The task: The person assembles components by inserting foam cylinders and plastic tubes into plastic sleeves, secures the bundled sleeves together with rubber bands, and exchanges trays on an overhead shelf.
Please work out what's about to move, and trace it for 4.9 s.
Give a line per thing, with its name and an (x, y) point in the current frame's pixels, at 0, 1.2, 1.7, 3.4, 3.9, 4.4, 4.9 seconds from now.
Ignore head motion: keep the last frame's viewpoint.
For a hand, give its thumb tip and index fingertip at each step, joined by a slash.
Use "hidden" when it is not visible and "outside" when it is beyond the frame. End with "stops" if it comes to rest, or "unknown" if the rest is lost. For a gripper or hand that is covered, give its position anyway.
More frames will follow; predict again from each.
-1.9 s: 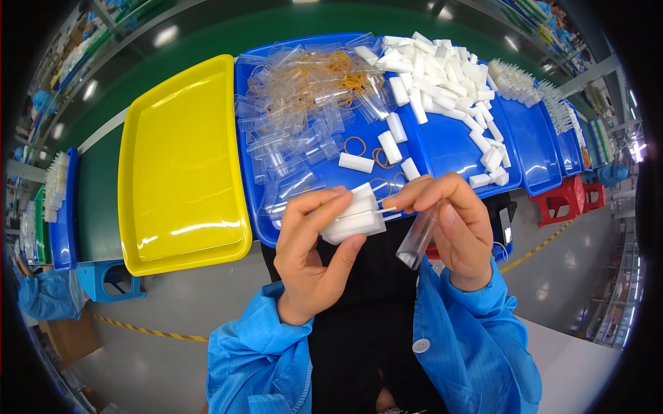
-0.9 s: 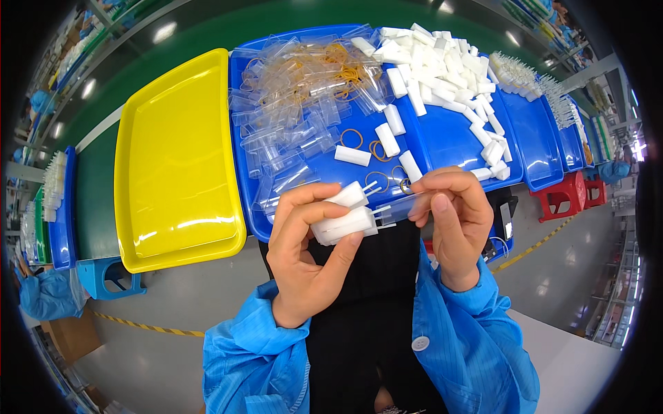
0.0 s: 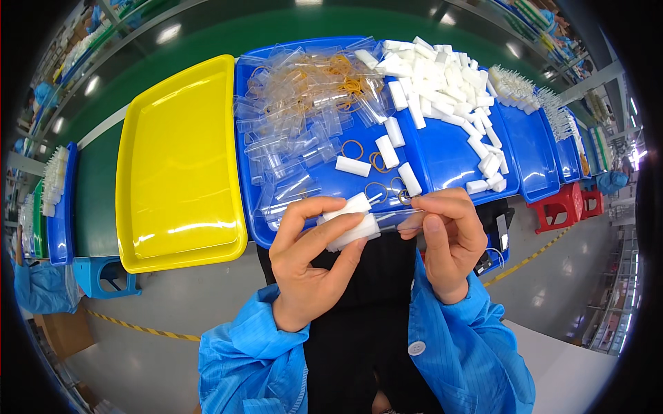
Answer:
bundle of white foam pieces with tubes: (349, 221) (351, 220) (367, 210) (321, 218) (337, 212) stops
clear plastic sleeve: (395, 220) (389, 212) (380, 199) hidden hidden hidden hidden
clear plastic sleeve: hidden hidden hidden (380, 115) (396, 227) (393, 212) (382, 196)
left hand: (359, 242)/(357, 219) (358, 236)/(359, 212) (370, 233)/(348, 196) (325, 239)/(318, 225) (349, 237)/(340, 226) (350, 235)/(342, 214) (347, 234)/(344, 219)
right hand: (429, 217)/(421, 201) (410, 207)/(416, 182) (353, 246)/(406, 171) (388, 134)/(388, 116) (396, 243)/(393, 211) (392, 232)/(389, 201) (391, 213)/(385, 188)

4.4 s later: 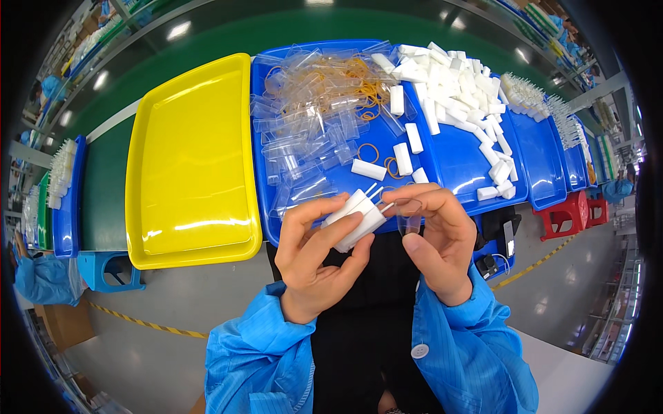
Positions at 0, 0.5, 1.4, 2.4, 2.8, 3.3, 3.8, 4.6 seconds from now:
bundle of white foam pieces with tubes: (355, 218) (354, 215) (350, 218) (357, 216) (376, 203) (361, 200) (343, 207) (351, 218)
clear plastic sleeve: (409, 217) (399, 201) (402, 217) (394, 203) (389, 197) (368, 200) hidden hidden
clear plastic sleeve: hidden hidden hidden hidden hidden hidden (393, 120) (411, 214)
left hand: (365, 238)/(359, 218) (363, 237)/(361, 222) (360, 236)/(354, 214) (363, 238)/(369, 209) (383, 232)/(374, 202) (379, 230)/(356, 197) (349, 232)/(333, 196) (363, 238)/(348, 213)
right hand: (407, 236)/(406, 206) (407, 218)/(402, 193) (415, 225)/(410, 198) (400, 204)/(401, 166) (360, 233)/(407, 157) (349, 232)/(376, 173) (397, 126)/(400, 119) (417, 227)/(407, 194)

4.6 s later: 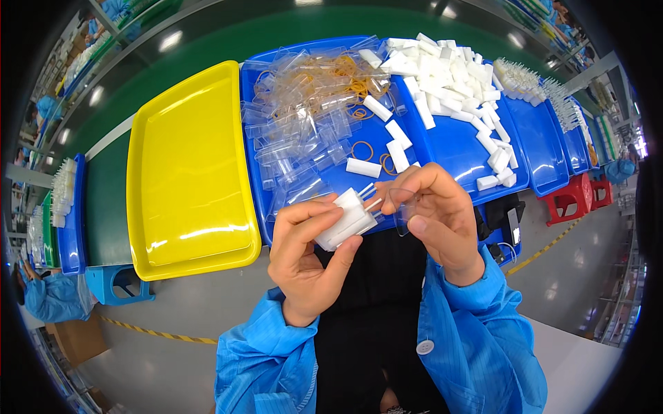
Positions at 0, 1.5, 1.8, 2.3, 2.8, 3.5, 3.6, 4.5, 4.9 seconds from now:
bundle of white foam pieces with tubes: (346, 218) (341, 219) (342, 219) (354, 215) (366, 207) (336, 207) (340, 211) (334, 221) (357, 216)
clear plastic sleeve: (405, 211) (392, 213) (387, 212) (383, 198) (375, 202) hidden hidden hidden hidden
clear plastic sleeve: hidden hidden hidden hidden hidden hidden (392, 94) (417, 133) (398, 248)
left hand: (359, 238)/(342, 214) (359, 233)/(348, 212) (357, 235)/(354, 217) (364, 238)/(361, 206) (381, 229)/(349, 197) (341, 225)/(320, 189) (349, 231)/(333, 194) (346, 238)/(320, 210) (370, 236)/(347, 210)
right hand: (411, 224)/(400, 191) (402, 221)/(401, 193) (395, 217)/(395, 193) (394, 199)/(402, 158) (362, 236)/(391, 170) (390, 107)/(393, 87) (391, 107)/(394, 90) (435, 144)/(432, 120) (401, 246)/(382, 201)

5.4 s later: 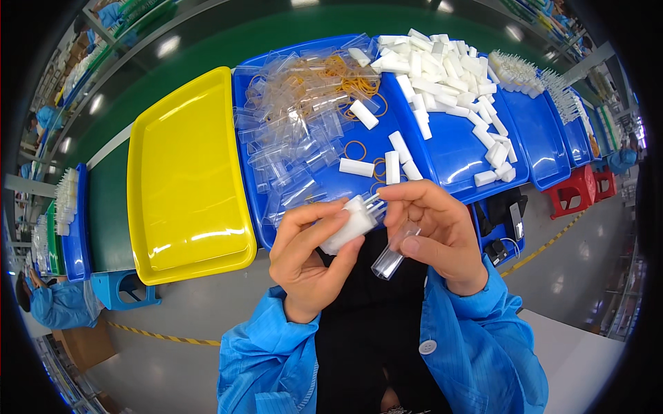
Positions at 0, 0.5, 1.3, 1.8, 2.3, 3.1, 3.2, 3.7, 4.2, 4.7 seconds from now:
bundle of white foam pieces with tubes: (348, 224) (352, 216) (344, 219) (350, 212) (349, 212) (347, 217) (349, 218) (352, 216) (361, 203) (363, 202)
clear plastic sleeve: (395, 252) (395, 255) (385, 250) (421, 201) (418, 211) (401, 213) (398, 214) (395, 204) (389, 185) (373, 198)
left hand: (360, 238)/(346, 216) (359, 233)/(347, 213) (358, 232)/(348, 212) (362, 230)/(353, 207) (365, 234)/(355, 209) (364, 231)/(360, 210) (366, 232)/(363, 211) (365, 229)/(361, 206) (366, 225)/(368, 193) (371, 227)/(336, 196)
right hand: (401, 246)/(384, 191) (398, 242)/(385, 198) (393, 244)/(381, 204) (440, 198)/(421, 182) (431, 218)/(435, 199) (409, 223)/(414, 191) (408, 222)/(414, 192) (400, 207)/(393, 177) (358, 227)/(401, 145) (352, 233)/(390, 153)

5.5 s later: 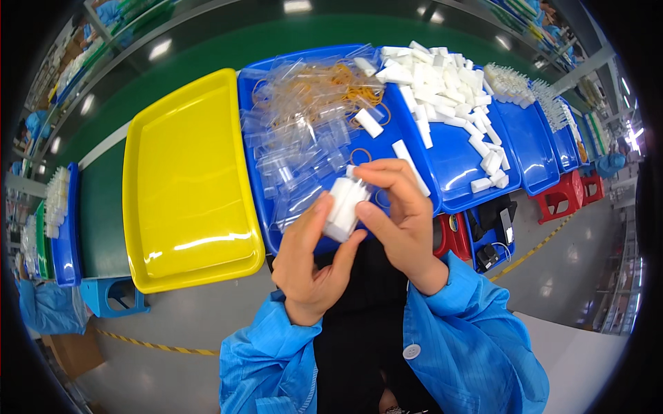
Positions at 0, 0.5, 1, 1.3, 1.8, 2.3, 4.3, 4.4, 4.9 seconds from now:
bundle of white foam pieces with tubes: (345, 206) (342, 210) (325, 228) (335, 219) (342, 220) (341, 225) (359, 214) (364, 209) (367, 206)
clear plastic sleeve: hidden hidden (403, 129) (401, 217) (398, 230) (401, 235) (385, 194) (381, 196) (372, 208)
left hand: (358, 231)/(324, 201) (345, 234)/(326, 205) (334, 249)/(319, 244) (350, 235)/(322, 210) (359, 236)/(345, 212) (355, 239)/(342, 218) (364, 233)/(356, 203) (367, 225)/(350, 201) (375, 225)/(341, 207)
right hand: (356, 210)/(358, 173) (380, 112)/(373, 96) (401, 140)/(391, 116) (400, 232)/(384, 206) (398, 245)/(385, 222) (398, 244)/(387, 224) (371, 224)/(402, 164) (348, 241)/(405, 160) (359, 236)/(391, 179)

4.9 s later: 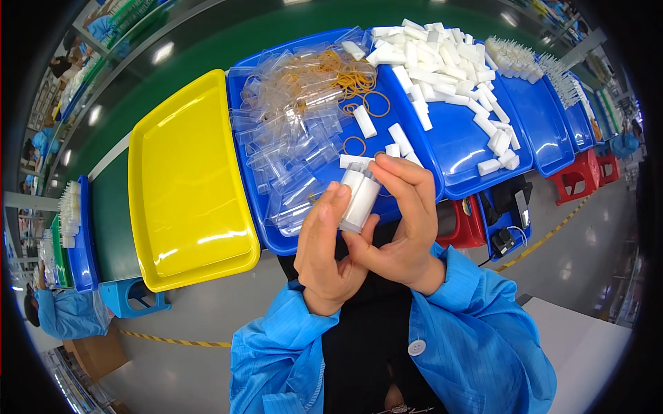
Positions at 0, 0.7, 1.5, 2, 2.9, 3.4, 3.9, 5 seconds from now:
bundle of white foam pieces with tubes: (357, 197) (402, 215) (377, 201) (332, 176) (313, 179) (324, 166) (307, 183) (358, 172)
orange rubber band: (376, 103) (376, 103) (376, 103) (376, 103) (394, 92) (370, 143) (350, 147) (363, 171)
left hand: (372, 216)/(325, 201) (407, 262)/(387, 188) (395, 250)/(351, 155) (303, 169)/(340, 140) (299, 215)/(300, 145) (308, 176)/(319, 138) (268, 194)/(298, 148) (371, 197)/(355, 160)
right hand: (354, 228)/(380, 167) (391, 165)/(367, 140) (384, 246)/(383, 154) (348, 220)/(336, 138) (403, 94)/(407, 92) (385, 164)/(364, 130) (383, 193)/(390, 186) (372, 201)/(375, 131)

